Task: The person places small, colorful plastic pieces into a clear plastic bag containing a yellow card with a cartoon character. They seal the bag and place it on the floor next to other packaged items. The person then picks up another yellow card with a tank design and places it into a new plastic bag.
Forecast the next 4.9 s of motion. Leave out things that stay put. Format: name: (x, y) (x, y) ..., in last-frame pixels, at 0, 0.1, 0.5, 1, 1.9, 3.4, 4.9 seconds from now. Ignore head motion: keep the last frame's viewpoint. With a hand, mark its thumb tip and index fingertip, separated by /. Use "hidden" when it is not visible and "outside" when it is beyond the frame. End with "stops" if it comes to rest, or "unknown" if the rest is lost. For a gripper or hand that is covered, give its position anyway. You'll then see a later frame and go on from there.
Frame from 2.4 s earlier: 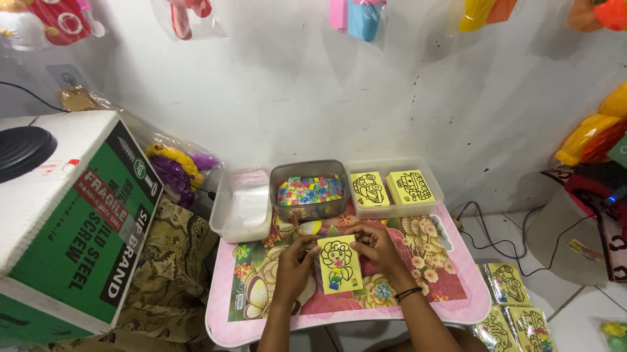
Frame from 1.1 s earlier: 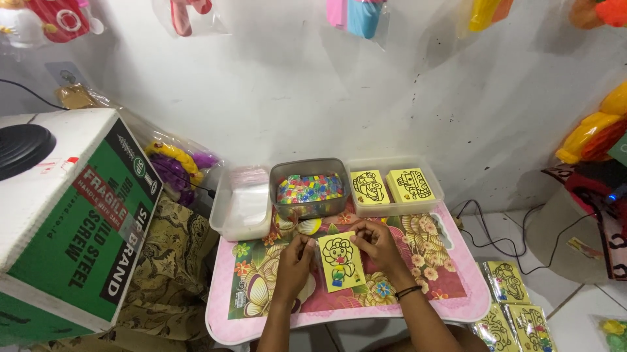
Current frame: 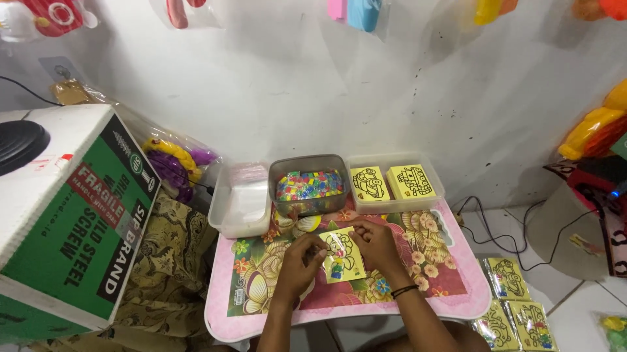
left hand: (326, 249)/(328, 250) (328, 250)/(330, 250) (329, 256)/(334, 249) (337, 259)/(333, 246) (338, 260)/(338, 236) (330, 257)/(340, 252) (326, 248)/(322, 227)
right hand: (350, 234)/(348, 228) (350, 235)/(345, 227) (353, 236)/(352, 234) (353, 236)/(345, 237) (350, 250)/(345, 243) (350, 262)/(337, 237) (345, 239)/(339, 226)

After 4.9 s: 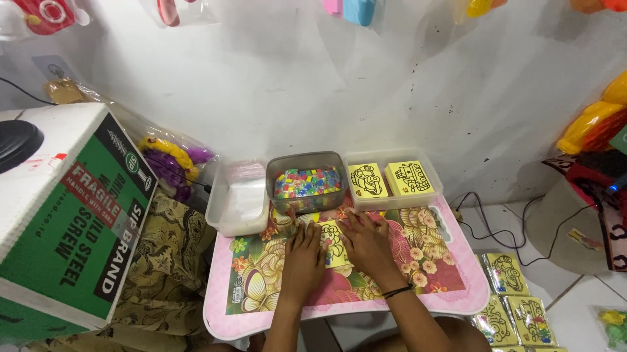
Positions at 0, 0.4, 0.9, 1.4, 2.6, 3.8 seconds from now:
bagged yellow flower cartoon card with colorful pieces: (334, 244) (337, 247) (336, 253) (336, 254) (341, 254) (516, 286)
left hand: (325, 246)/(320, 225) (327, 251)/(324, 230) (323, 245)/(319, 223) (314, 238)/(309, 222) (308, 244)/(310, 228) (310, 246)/(316, 242)
right hand: (343, 237)/(337, 223) (348, 234)/(344, 221) (353, 236)/(352, 226) (351, 235)/(350, 218) (355, 234)/(356, 215) (532, 267)/(531, 260)

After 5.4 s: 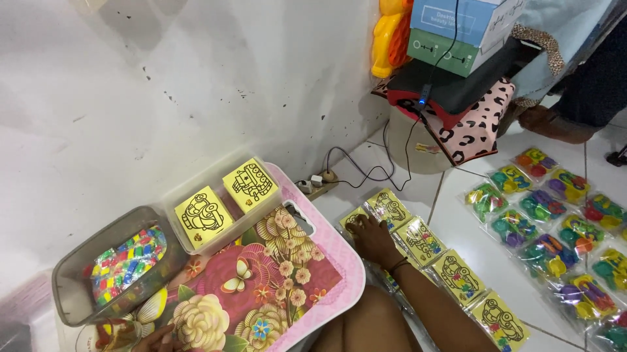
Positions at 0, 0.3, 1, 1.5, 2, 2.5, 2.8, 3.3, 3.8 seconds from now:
bagged yellow flower cartoon card with colorful pieces: (356, 224) (357, 224) (351, 238) (351, 238) hidden hidden hidden hidden hidden
right hand: (356, 239)/(347, 225) (356, 242)/(349, 226) (254, 240)/(248, 242) (192, 290)/(184, 289) (204, 269)/(205, 273) (205, 270)/(208, 274) (212, 262)/(215, 264) (217, 259)/(217, 261) (214, 265)/(213, 265)

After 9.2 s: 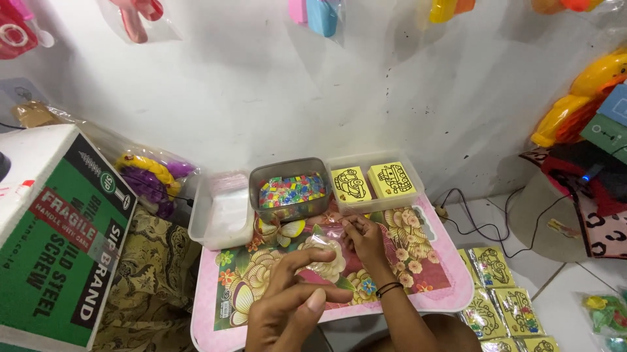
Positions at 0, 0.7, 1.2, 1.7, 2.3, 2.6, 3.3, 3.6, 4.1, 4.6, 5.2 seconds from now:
left hand: (320, 292)/(348, 293) (314, 257)/(306, 244) (321, 243)/(321, 235) (320, 239)/(319, 244) (316, 237)/(315, 248) (315, 239)/(314, 250) (315, 241)/(315, 248) (309, 242)/(306, 228) (315, 242)/(318, 245) (309, 239)/(310, 248) (305, 239)/(306, 245)
right hand: (343, 223)/(341, 227) (343, 222)/(340, 227) (342, 226)/(339, 223) (346, 223)/(343, 226) (353, 218)/(349, 221) (360, 217)/(354, 223) (347, 226)/(333, 231) (362, 216)/(343, 217) (361, 218)/(342, 218) (380, 215)/(365, 217) (397, 182)/(398, 187)

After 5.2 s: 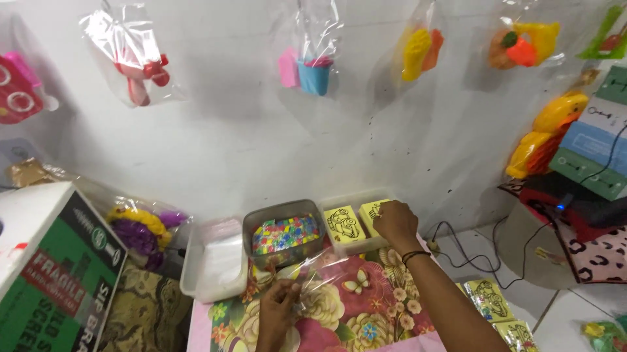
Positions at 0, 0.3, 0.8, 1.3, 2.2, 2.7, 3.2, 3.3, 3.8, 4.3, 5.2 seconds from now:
clear plastic bag: (318, 277) (318, 276) (318, 276) (318, 277) (314, 278) (324, 285) (327, 284) (327, 284) (327, 293) (332, 289) (326, 294)
yellow card with tank design: (375, 214) (375, 214) (375, 214) (377, 218) (364, 266) (372, 268) (363, 278) (362, 280) (356, 286) (339, 287) (319, 299)
left hand: (298, 284)/(300, 291) (296, 284)/(297, 290) (296, 284)/(297, 290) (298, 284)/(300, 290) (296, 284)/(299, 290) (302, 287)/(306, 291) (306, 289)/(310, 295) (308, 290)/(311, 299) (313, 293)/(316, 297) (314, 294)/(318, 296) (311, 292)/(312, 289)
right hand: (385, 221)/(386, 226) (376, 226)/(380, 225) (383, 221)/(382, 225) (389, 218)/(380, 212) (368, 263)/(378, 242) (377, 260)/(382, 243) (366, 268)/(370, 246) (364, 269)/(368, 249) (357, 277)/(360, 259) (359, 276)/(357, 264) (353, 292)/(345, 278)

